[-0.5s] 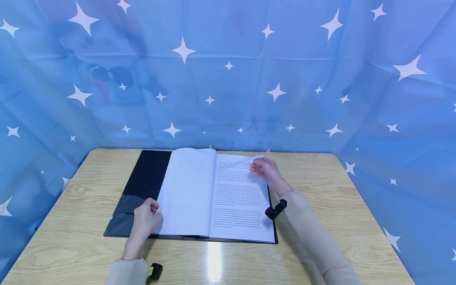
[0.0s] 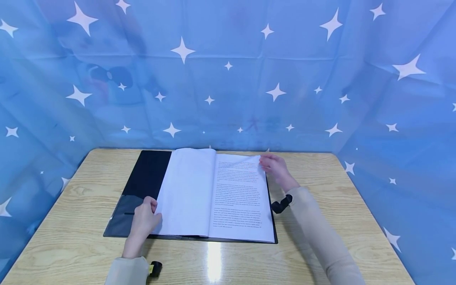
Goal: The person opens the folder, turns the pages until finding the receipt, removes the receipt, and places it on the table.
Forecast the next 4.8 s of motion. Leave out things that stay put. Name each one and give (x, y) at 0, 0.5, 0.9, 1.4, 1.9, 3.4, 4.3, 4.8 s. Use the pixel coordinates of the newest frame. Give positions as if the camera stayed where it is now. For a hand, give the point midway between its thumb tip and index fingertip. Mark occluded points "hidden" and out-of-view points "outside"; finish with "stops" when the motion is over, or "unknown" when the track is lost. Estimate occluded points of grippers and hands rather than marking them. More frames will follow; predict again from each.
white page with small print: (241, 196) (241, 196) (241, 196) (240, 195) (240, 194) (236, 189) (232, 186) (228, 186)
right hand: (267, 158) (272, 154) (273, 153) (270, 154) (269, 157) (260, 161) (252, 163) (245, 163)

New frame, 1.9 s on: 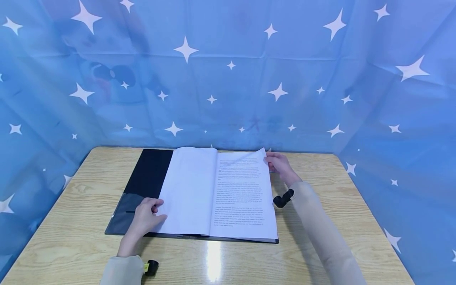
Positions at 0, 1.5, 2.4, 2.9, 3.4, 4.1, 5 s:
white page with small print: (242, 193) (241, 189) (237, 186) (232, 185) (226, 184) (217, 183) (205, 185)
right hand: (271, 157) (262, 161) (254, 163) (247, 163) (234, 160) (222, 158) (204, 159)

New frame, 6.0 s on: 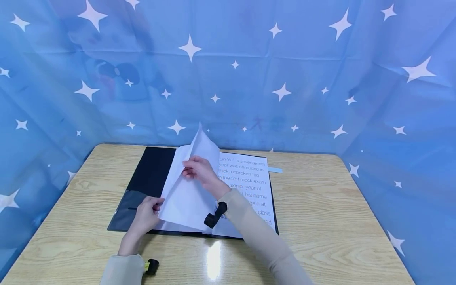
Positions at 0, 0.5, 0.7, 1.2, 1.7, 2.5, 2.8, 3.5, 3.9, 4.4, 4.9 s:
right hand: (190, 165) (184, 168) (182, 170) (179, 172) (178, 173) (197, 168) (209, 165) (244, 158) (261, 156) (273, 155) (275, 156)

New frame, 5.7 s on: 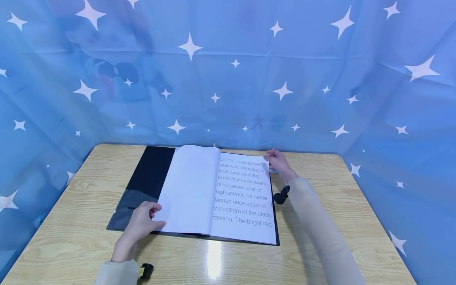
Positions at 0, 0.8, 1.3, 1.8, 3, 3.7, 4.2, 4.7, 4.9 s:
white page with large print: (244, 196) (244, 194) (245, 193) (242, 192) (233, 189) (221, 187) (211, 188) (203, 190) (200, 190)
right hand: (272, 154) (269, 159) (266, 163) (258, 162) (242, 164) (225, 165) (214, 165) (205, 165) (201, 164)

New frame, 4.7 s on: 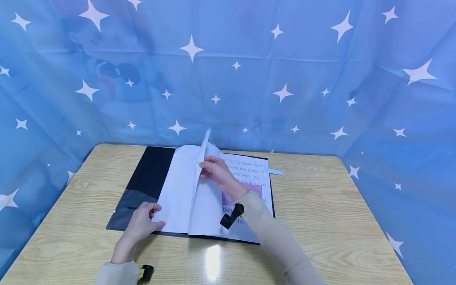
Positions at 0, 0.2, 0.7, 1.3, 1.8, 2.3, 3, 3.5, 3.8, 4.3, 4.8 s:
white page with large print: (204, 188) (201, 189) (195, 189) (191, 189) stops
left hand: (167, 218) (167, 218) (167, 213) (165, 205) (169, 201) (169, 204) (165, 205) stops
right hand: (205, 165) (202, 164) (196, 163) (191, 162) (188, 162) (186, 162) (185, 161) (187, 161) (191, 162) (200, 163) (209, 162)

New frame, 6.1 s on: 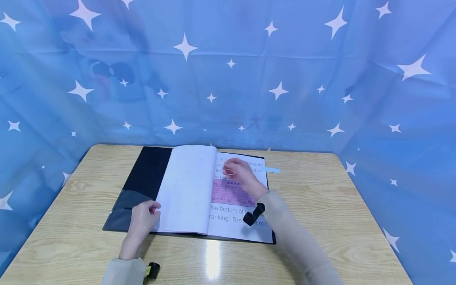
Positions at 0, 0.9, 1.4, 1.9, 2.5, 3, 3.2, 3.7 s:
right hand: (230, 163) (252, 172) (258, 180) (257, 185) (259, 189) (260, 190) (260, 190) (261, 185)

